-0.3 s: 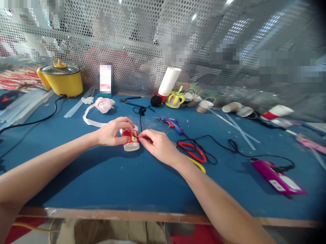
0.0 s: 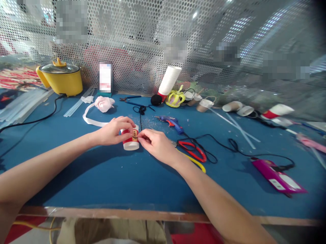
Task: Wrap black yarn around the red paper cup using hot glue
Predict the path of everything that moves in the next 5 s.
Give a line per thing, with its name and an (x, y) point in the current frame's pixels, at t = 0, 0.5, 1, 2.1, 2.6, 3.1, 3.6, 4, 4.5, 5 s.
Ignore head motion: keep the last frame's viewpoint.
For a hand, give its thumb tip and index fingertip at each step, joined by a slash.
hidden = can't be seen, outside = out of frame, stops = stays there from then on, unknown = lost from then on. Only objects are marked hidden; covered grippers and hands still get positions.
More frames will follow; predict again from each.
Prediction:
left hand: (133, 134)/(133, 136) (132, 141)/(131, 144) (128, 142)/(126, 145) (126, 144)/(125, 146) (126, 144)/(125, 146) (126, 144)/(125, 147) (126, 144)/(124, 147) (126, 144)/(124, 146) (125, 144)/(124, 147) (126, 144)/(124, 144)
right hand: (140, 137)/(139, 142) (141, 141)/(142, 143) (140, 144)/(142, 147) (140, 145)/(142, 149) (141, 147)/(141, 150) (141, 146)/(141, 151) (140, 147)/(140, 151) stops

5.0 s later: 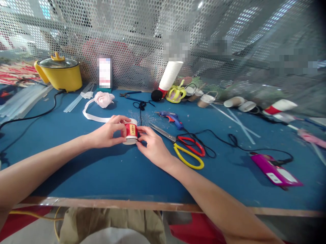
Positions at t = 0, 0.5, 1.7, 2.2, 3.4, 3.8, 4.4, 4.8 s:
red and white paper cup: (130, 132) (132, 126) (132, 111) (133, 107) (126, 106) stops
blue hot glue gun: (172, 118) (172, 118) (171, 116) (194, 107) (182, 120) (183, 119) (183, 118) (179, 120)
black yarn strand: (141, 108) (142, 107) (146, 99) (145, 97) (142, 100) stops
left hand: (126, 139)/(124, 138) (130, 113)/(127, 111) (135, 107)/(133, 98) (133, 100)/(132, 93) (127, 93)/(125, 92) stops
right hand: (138, 142)/(137, 145) (149, 128)/(144, 131) (173, 122)/(174, 120) (177, 115)/(172, 117) (167, 124)/(170, 135) (167, 124)/(168, 133) (167, 123)/(168, 133) (165, 125)/(168, 135)

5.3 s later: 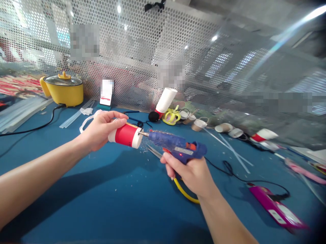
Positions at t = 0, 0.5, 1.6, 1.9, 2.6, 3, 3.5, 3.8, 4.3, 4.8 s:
blue hot glue gun: (178, 147) (179, 148) (176, 150) (175, 150) (172, 150) (174, 148) stops

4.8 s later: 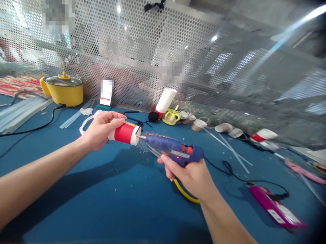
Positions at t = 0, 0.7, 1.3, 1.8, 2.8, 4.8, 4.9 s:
red and white paper cup: (125, 132) (126, 130) (122, 122) (116, 112) (121, 117) (127, 125) (129, 128)
blue hot glue gun: (176, 150) (182, 137) (164, 137) (156, 137) (161, 141) stops
black yarn strand: (140, 124) (140, 123) (136, 130) (136, 128) (137, 128) (144, 125) (147, 125)
left hand: (126, 119)/(124, 119) (125, 119)/(124, 118) (121, 116)/(122, 108) (113, 105)/(113, 99) (118, 111)/(119, 105) (125, 119)/(126, 115) (127, 122)/(128, 117)
right hand: (162, 156)/(160, 164) (168, 144)/(164, 145) (161, 136)/(164, 142) (159, 137)/(161, 144) (223, 211)/(246, 231) (207, 222)/(199, 214) (167, 175)/(161, 170)

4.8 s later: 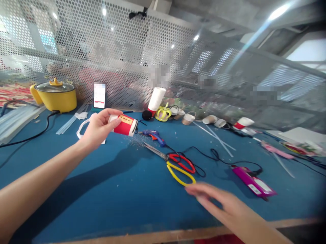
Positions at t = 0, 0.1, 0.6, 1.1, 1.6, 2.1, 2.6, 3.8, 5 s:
red and white paper cup: (123, 125) (125, 127) (136, 137) (127, 135) (130, 140) (130, 141) stops
left hand: (121, 120)/(121, 116) (123, 122)/(124, 118) (134, 147)/(139, 131) (129, 131)/(131, 127) (132, 136)/(135, 132) (133, 136)/(136, 133) (134, 138)/(136, 135) (134, 138)/(135, 135) (132, 134)/(132, 132)
right hand: (199, 202)/(193, 197) (162, 166)/(157, 162) (148, 133)/(150, 140) (160, 139)/(157, 134) (156, 133)/(149, 141) (143, 125)/(142, 128) (143, 125)/(142, 131) (140, 127)/(140, 133) (137, 130)/(138, 136)

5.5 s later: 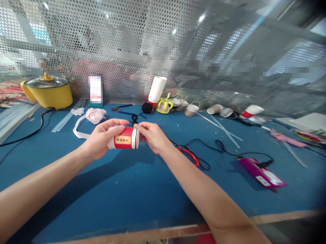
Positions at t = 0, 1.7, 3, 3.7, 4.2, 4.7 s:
red and white paper cup: (124, 138) (121, 123) (126, 140) (120, 138) (114, 136) (70, 103)
blue hot glue gun: (152, 127) (152, 127) hidden (160, 118) (188, 117) (186, 119)
left hand: (126, 126)/(127, 123) (120, 120)/(124, 117) (130, 134)/(133, 134) (126, 128)/(123, 130) (123, 127)/(120, 128) (86, 96)/(83, 97)

